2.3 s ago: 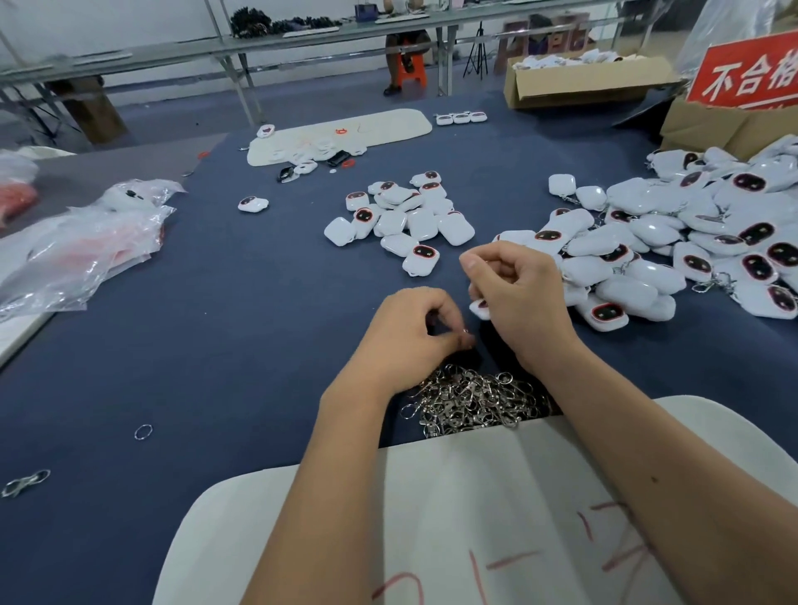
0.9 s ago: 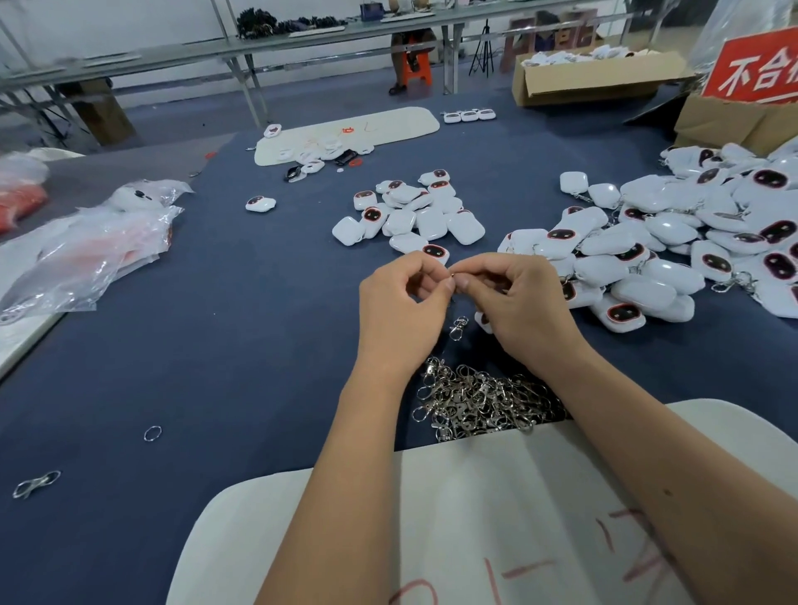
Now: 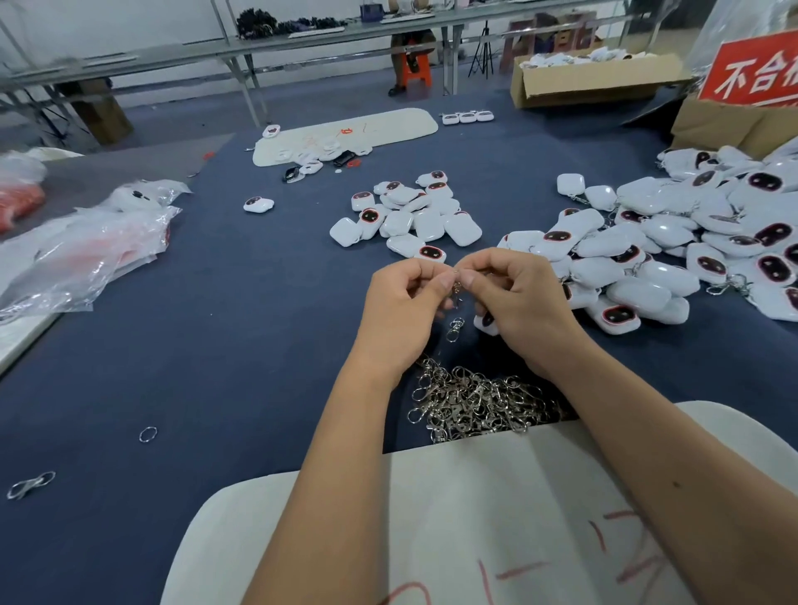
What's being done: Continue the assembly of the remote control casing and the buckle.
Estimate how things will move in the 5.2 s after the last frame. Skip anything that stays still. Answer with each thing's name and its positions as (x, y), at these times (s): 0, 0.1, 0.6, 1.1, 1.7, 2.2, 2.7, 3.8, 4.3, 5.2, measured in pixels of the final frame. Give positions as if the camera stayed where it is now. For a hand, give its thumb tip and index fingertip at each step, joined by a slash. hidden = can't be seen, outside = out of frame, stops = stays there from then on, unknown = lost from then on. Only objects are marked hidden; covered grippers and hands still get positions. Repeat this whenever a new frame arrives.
white remote casing: (486, 323) (487, 321) (490, 317) (487, 320) (478, 288) (497, 288) (509, 277) (500, 279) (498, 274) (491, 251)
metal keyring clasp: (456, 292) (459, 291) (460, 285) (458, 287) (441, 295) (461, 309) (477, 303) (487, 289) (479, 292) (462, 278)
left hand: (440, 276)/(453, 283) (443, 275)/(456, 279) (445, 273)/(460, 275) (447, 267)/(453, 277) (419, 283)/(436, 294) (439, 294)/(457, 305) (454, 294)/(471, 306) (463, 279)/(480, 285) (468, 282)/(473, 278) (456, 266)/(457, 262)
right hand: (463, 272)/(455, 280) (466, 272)/(458, 278) (465, 269)/(459, 275) (466, 275)/(459, 282) (454, 280)/(467, 264) (468, 259)/(478, 270) (479, 250)/(485, 273) (498, 251)/(499, 251) (490, 237)/(493, 257) (486, 251)/(477, 230)

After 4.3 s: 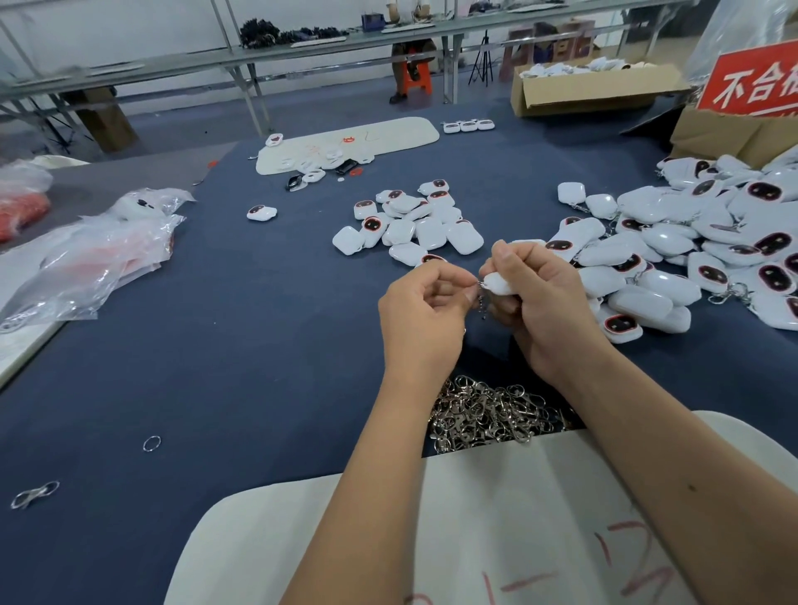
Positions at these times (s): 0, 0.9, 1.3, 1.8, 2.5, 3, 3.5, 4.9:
white remote casing: (500, 283) (493, 260) (490, 263) (486, 266) stops
metal keyring clasp: (481, 301) (465, 287) (454, 283) (453, 284) (452, 292) (457, 277) (452, 288) (453, 294)
left hand: (471, 291)/(475, 287) (458, 275)/(460, 271) (448, 280)/(447, 274) (445, 277)/(444, 274) (440, 294)/(449, 295) (447, 279)/(446, 271) (436, 292)/(447, 299) (437, 290)/(444, 304)
right hand: (492, 246)/(495, 266) (488, 260)/(480, 239) (482, 269)/(474, 246) (478, 272)/(471, 250) (465, 283)/(469, 255) (481, 268)/(473, 243) (469, 276)/(471, 253) (470, 273)/(471, 251)

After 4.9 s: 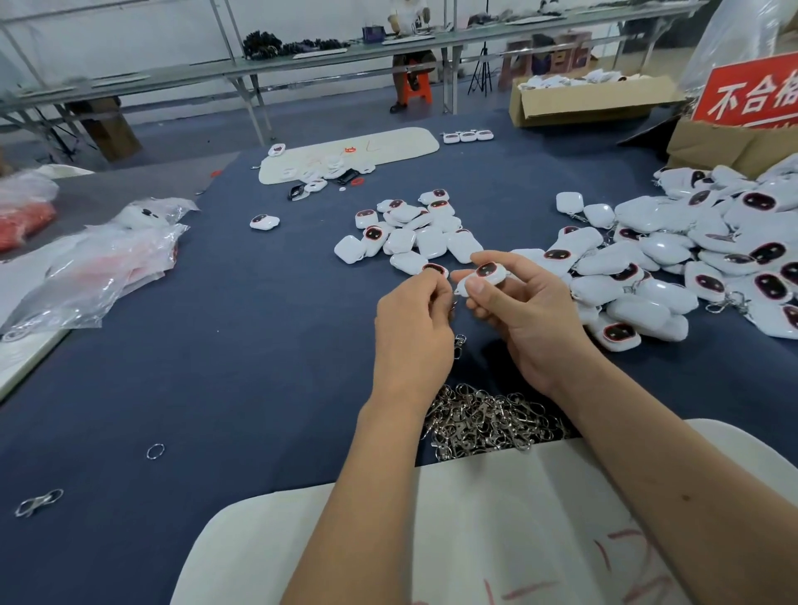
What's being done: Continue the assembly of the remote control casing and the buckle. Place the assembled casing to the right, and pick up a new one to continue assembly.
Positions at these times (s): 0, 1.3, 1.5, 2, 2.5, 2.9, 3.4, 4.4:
white remote casing: (483, 277) (529, 260) stops
white remote casing: (434, 271) (477, 305) (502, 299) (482, 310) stops
metal keyring clasp: (454, 303) (485, 287) (489, 285) hidden hidden hidden hidden hidden
metal keyring clasp: (459, 346) (460, 343) (458, 339) (448, 299) (447, 302) (452, 302) (459, 310) (442, 299)
left hand: (438, 299)/(445, 313) (475, 344)/(453, 336) (460, 337)/(448, 340) (434, 308)/(439, 301) (440, 302)/(442, 305) (437, 306)/(438, 304) (450, 299)/(456, 303) (437, 295)/(447, 303)
right hand: (471, 283)/(471, 261) (474, 311)/(478, 275) (503, 306)/(505, 281) (452, 307)/(442, 288) (455, 306)/(450, 307) (465, 294)/(460, 299) (466, 288)/(459, 297) (442, 308)/(450, 294)

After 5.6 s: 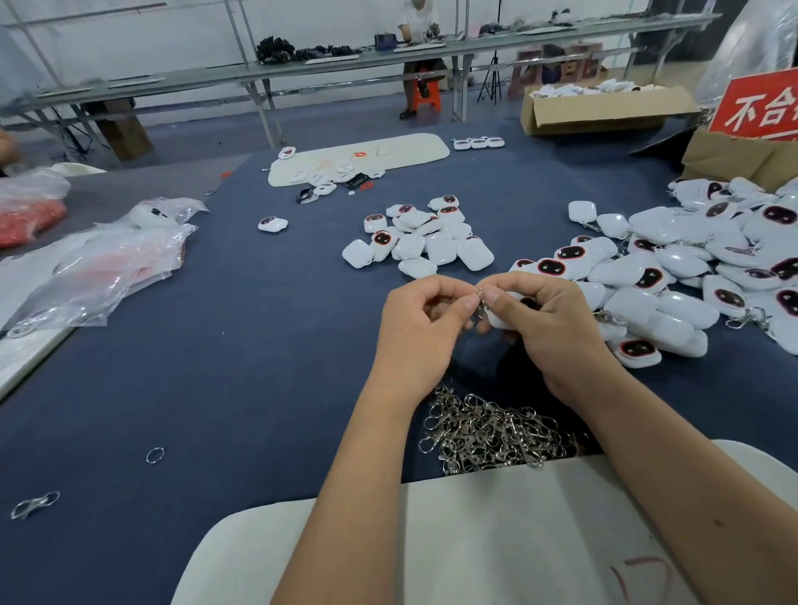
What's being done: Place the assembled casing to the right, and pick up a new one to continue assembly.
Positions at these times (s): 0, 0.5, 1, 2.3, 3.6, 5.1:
white remote casing: (506, 311) (506, 315) (507, 316) (503, 293) (499, 293) (495, 289)
metal keyring clasp: (480, 311) (464, 318) (472, 308) (478, 325) (479, 308) (465, 326)
left hand: (466, 299)/(475, 297) (449, 301)/(463, 311) (460, 293)/(467, 303) (461, 321)/(472, 327) (464, 300)/(474, 303) (460, 313)/(467, 313)
right hand: (484, 290)/(473, 294) (473, 304)/(466, 311) (478, 294)/(473, 301) (503, 283)/(492, 272) (498, 272)/(496, 282) (484, 283)/(487, 278)

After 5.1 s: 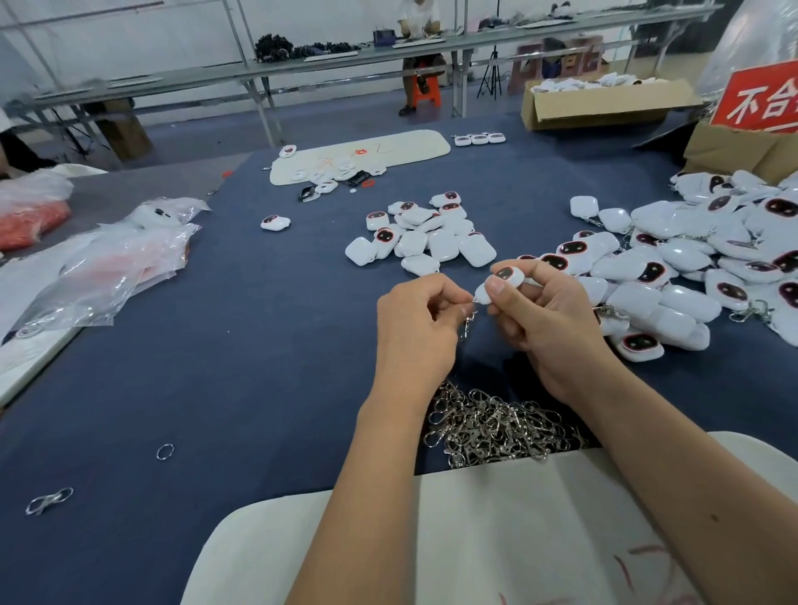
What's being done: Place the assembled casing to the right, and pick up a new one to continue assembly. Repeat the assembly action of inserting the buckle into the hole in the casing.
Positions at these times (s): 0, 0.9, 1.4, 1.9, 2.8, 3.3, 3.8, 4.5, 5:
white remote casing: (499, 284) (499, 275) (504, 279) (494, 277) (543, 287) (572, 294) stops
white remote casing: (420, 264) (420, 264) (420, 264) (420, 264) (420, 264) (476, 319) (490, 313) hidden hidden
metal keyring clasp: (469, 322) (470, 286) (453, 302) (465, 280) (510, 289) hidden hidden hidden hidden
metal keyring clasp: hidden hidden hidden hidden hidden hidden (459, 394) (451, 321) (446, 315)
left hand: (464, 309)/(471, 309) (463, 291)/(463, 286) (467, 298)/(474, 300) (454, 288)/(464, 293) (450, 299)/(438, 282) (433, 328)/(484, 296) (466, 396)/(464, 382) (444, 300)/(449, 316) (439, 288)/(443, 309)
right hand: (488, 279)/(490, 273) (499, 270)/(492, 258) (503, 264)/(500, 264) (501, 270)/(492, 264) (540, 264)/(576, 238) (489, 296)/(478, 280) (475, 326)/(466, 281) (453, 319)/(456, 320) (448, 326)/(453, 316)

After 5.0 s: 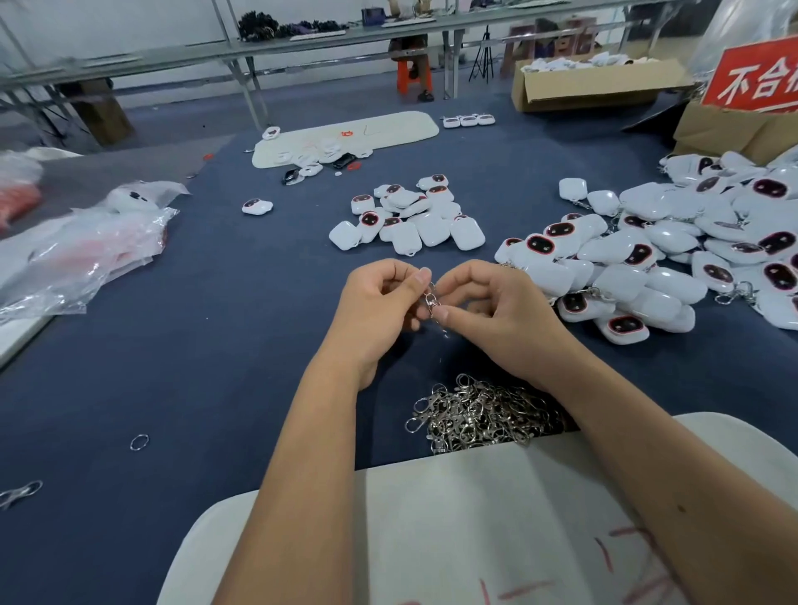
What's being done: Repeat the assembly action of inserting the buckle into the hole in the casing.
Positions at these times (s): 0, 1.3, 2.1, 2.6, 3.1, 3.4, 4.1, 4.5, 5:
white remote casing: hidden hidden hidden hidden hidden (517, 319) (520, 318) (501, 314) (490, 301)
metal keyring clasp: (430, 299) (456, 296) (452, 292) (452, 283) (459, 281) (475, 262) (477, 265) (466, 275) (461, 314)
left hand: (423, 271)/(427, 293) (450, 278)/(455, 284) (440, 282)/(449, 288) (439, 276)/(445, 283) (447, 270)/(455, 277) (459, 262)/(464, 272) (466, 265)/(476, 269) (455, 265)/(463, 273) (451, 310)/(456, 316)
right hand: (431, 311)/(437, 300) (463, 272)/(456, 286) (461, 282)/(453, 282) (463, 280)/(455, 276) (471, 273)/(468, 275) (478, 264)/(478, 264) (483, 267)/(479, 271) (474, 256)/(469, 275) (468, 277)/(473, 258)

